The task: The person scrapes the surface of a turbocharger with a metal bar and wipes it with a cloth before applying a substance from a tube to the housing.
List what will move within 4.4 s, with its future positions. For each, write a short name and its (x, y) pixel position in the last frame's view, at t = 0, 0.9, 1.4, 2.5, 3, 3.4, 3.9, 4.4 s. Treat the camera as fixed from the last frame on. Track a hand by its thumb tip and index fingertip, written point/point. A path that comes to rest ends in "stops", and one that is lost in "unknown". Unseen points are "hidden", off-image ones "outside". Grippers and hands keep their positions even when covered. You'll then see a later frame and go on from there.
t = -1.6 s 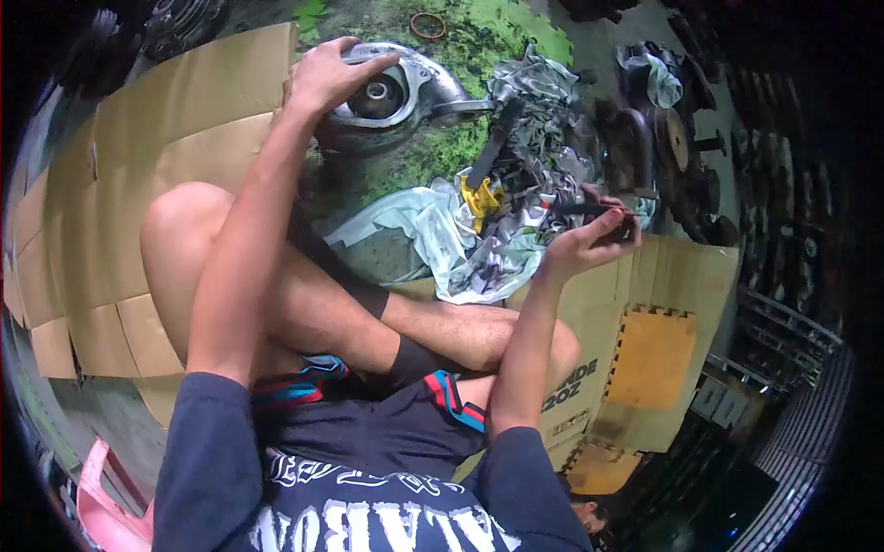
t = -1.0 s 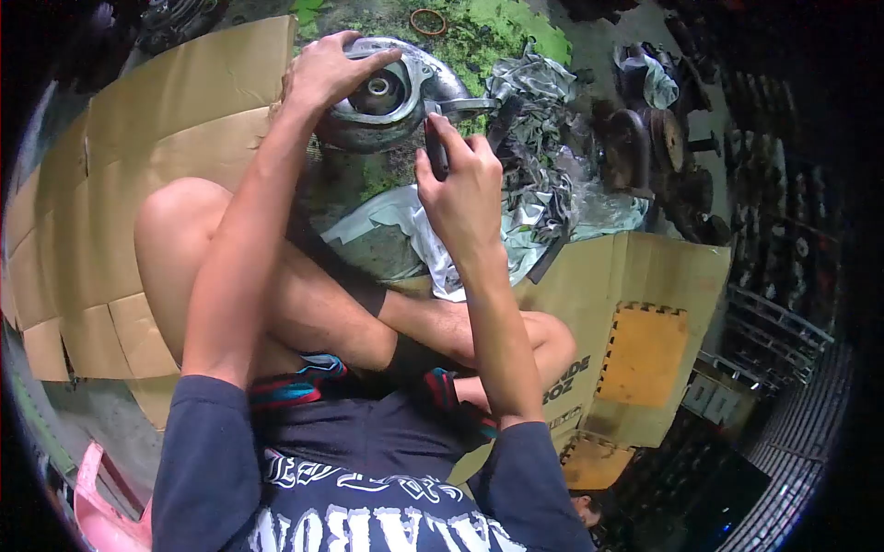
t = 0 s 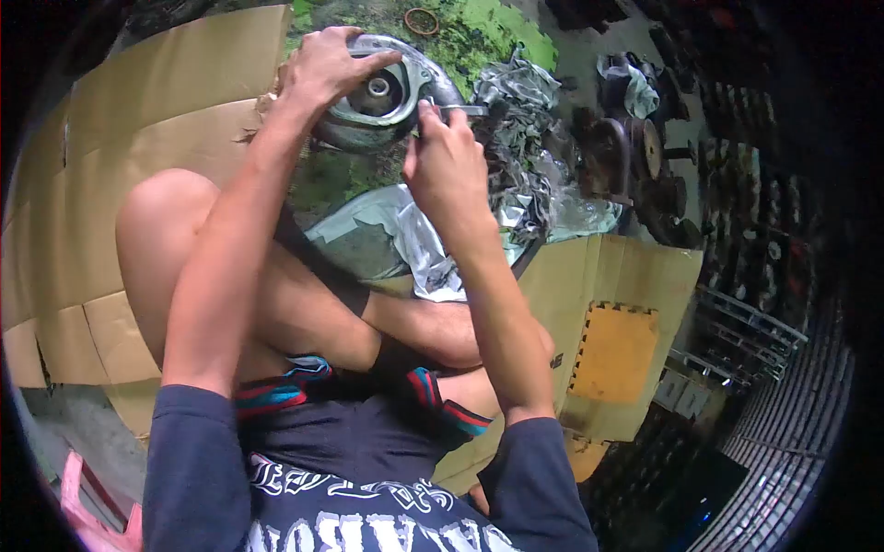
red and black utility knife: (425, 124) (433, 131) (431, 121) (437, 110) (439, 108) (431, 118) stops
right hand: (415, 142)/(428, 108) (417, 164)/(435, 122) (408, 158)/(434, 113) (429, 132)/(450, 106) (436, 131)/(452, 98) (429, 136)/(444, 105) stops

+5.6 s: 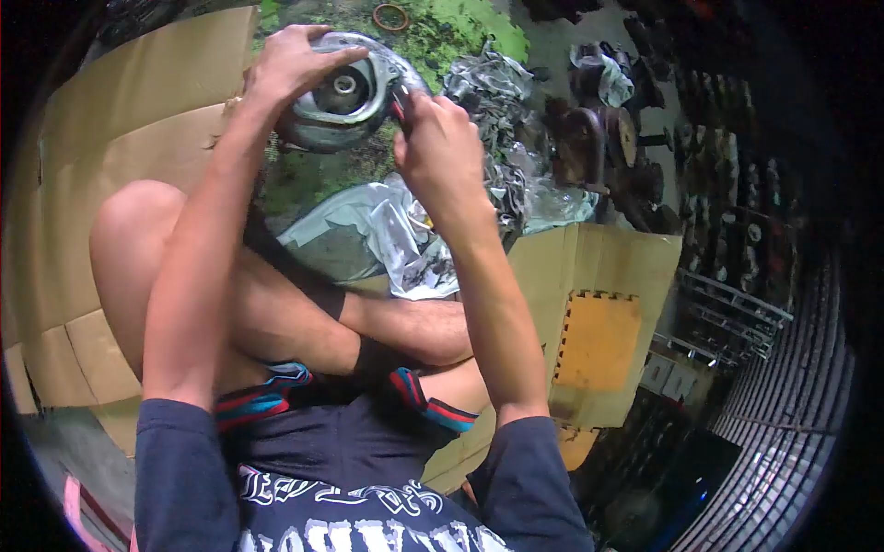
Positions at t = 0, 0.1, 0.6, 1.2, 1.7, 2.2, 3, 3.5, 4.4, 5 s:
red and black utility knife: (402, 109) (399, 111) (384, 111) (389, 153) (375, 156) (491, 187) (505, 208) stops
wide dark flat metal bar: hidden hidden hidden (457, 139) (457, 139) (457, 139) (484, 156) (400, 126) (380, 139) (471, 162)
left hand: (363, 56)/(321, 30) (360, 52)/(319, 29) (358, 56)/(319, 30) (353, 55)/(315, 29) (359, 54)/(317, 30) (360, 52)/(319, 28) (349, 54)/(290, 40) (339, 50)/(292, 39) stops
right hand: (406, 137)/(419, 111) (395, 131)/(412, 96) (394, 143)/(416, 100) (386, 167)/(406, 132) (369, 170)/(377, 136) (479, 191)/(501, 179) (453, 189)/(474, 177) (359, 169)/(405, 129) (341, 194)/(395, 152) (442, 189)/(477, 166)

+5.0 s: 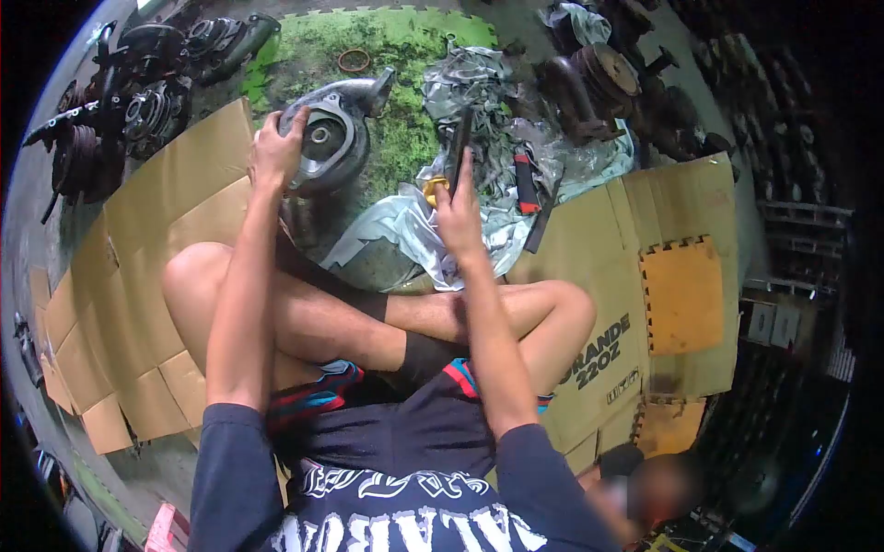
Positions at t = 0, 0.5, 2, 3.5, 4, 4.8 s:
wide dark flat metal bar: (459, 149) (444, 135) stops
long flat metal file: (541, 221) (542, 222) (369, 145) (386, 174) (367, 189) (432, 220)
left hand: (305, 109)/(277, 113) (304, 106)/(281, 110) (315, 108)/(284, 108) (322, 109)/(288, 106) (322, 109)/(287, 109) (318, 112)/(294, 103)
right hand: (438, 181)/(464, 150) (530, 217)/(542, 221) (385, 182)/(383, 168) (389, 231)/(402, 182) (354, 246)/(374, 200) (471, 249)/(468, 233)

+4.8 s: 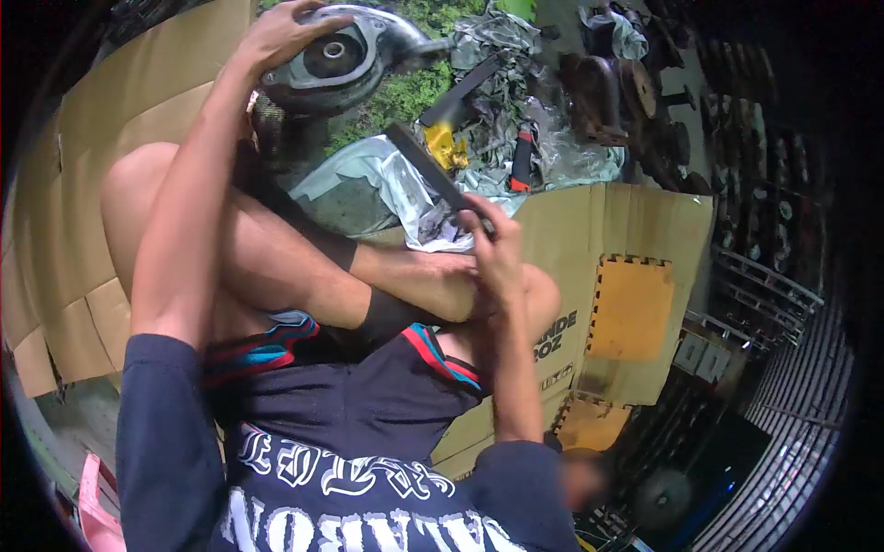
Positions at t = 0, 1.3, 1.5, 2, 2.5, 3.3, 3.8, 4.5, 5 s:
silver turbocharger housing: (336, 59) (348, 66) (350, 67) (348, 64) (346, 64) (350, 66) (352, 64) (360, 68) (359, 65)
long flat metal file: (431, 172) (368, 131) (357, 125) (401, 69) (399, 53) (399, 62) (394, 134) (410, 66) (490, 46)

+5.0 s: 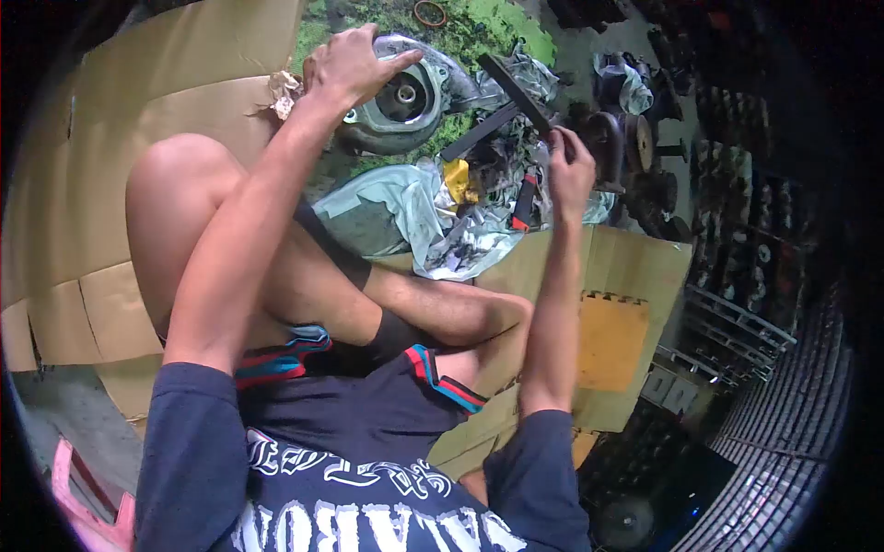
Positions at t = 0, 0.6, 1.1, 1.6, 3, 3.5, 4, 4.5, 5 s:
silver turbocharger housing: (401, 95) (407, 99) (412, 109) (415, 114) (422, 122) stops
long flat metal file: (519, 97) (510, 103) (507, 125) (500, 135) (470, 148) (508, 147) (492, 162) (469, 153) (460, 156)
left hand: (420, 57)/(375, 42) (427, 57)/(384, 41) (442, 73)/(409, 46) (447, 83)/(419, 56) (459, 105)/(437, 60) (453, 99)/(430, 54) (456, 103)/(432, 57) (456, 108)/(438, 59) (456, 109)/(442, 60)
right hand: (551, 134)/(554, 129) (548, 109)/(561, 106) (540, 118)/(553, 117) (530, 129)/(544, 124) (500, 128)/(522, 115) (541, 141)/(556, 149) (545, 145)/(549, 161) (515, 115)/(526, 120) (502, 117)/(520, 130)

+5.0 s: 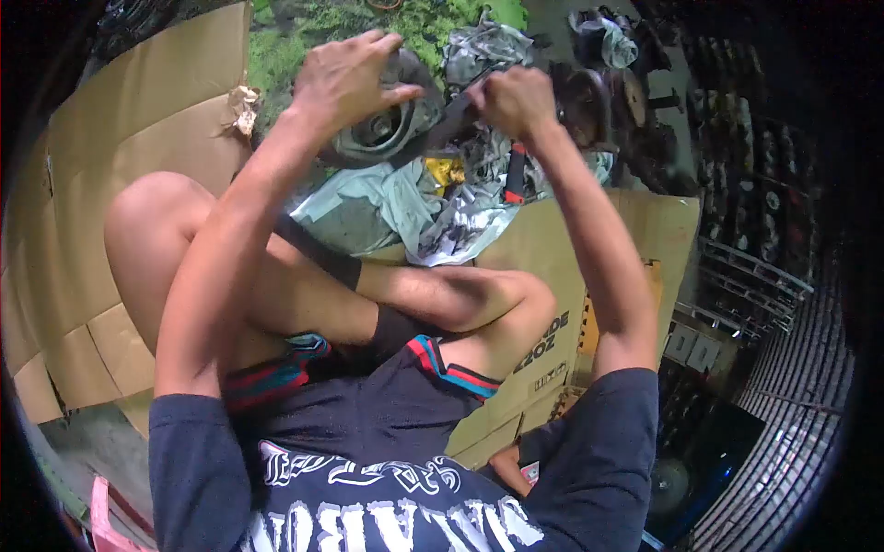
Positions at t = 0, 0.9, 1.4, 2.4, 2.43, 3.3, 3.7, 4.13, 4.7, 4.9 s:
silver turbocharger housing: (381, 112) (382, 112) (385, 112) (374, 116) (374, 114) (374, 124) (375, 126) (379, 127) (384, 121) (370, 87)
long flat metal file: (435, 137) (470, 156) (488, 163) (454, 192) (450, 189) (385, 206) (374, 207) (362, 213) (461, 212) (437, 183)
left hand: (418, 89)/(394, 41) (417, 94)/(395, 45) (419, 93)/(395, 44) (416, 92)/(395, 53) (415, 91)/(395, 53) (400, 98)/(390, 64) (401, 100)/(391, 68) (403, 99)/(393, 67) (406, 64)/(391, 47) (378, 20)/(361, 20)
right hand: (473, 89)/(495, 99) (518, 136)/(525, 149) (531, 159)/(532, 173) (494, 241)/(485, 201) (494, 239)/(480, 200) (400, 277)/(407, 221) (390, 278)/(395, 223) (363, 272)/(378, 221) (455, 274)/(446, 255) (425, 246)/(449, 209)

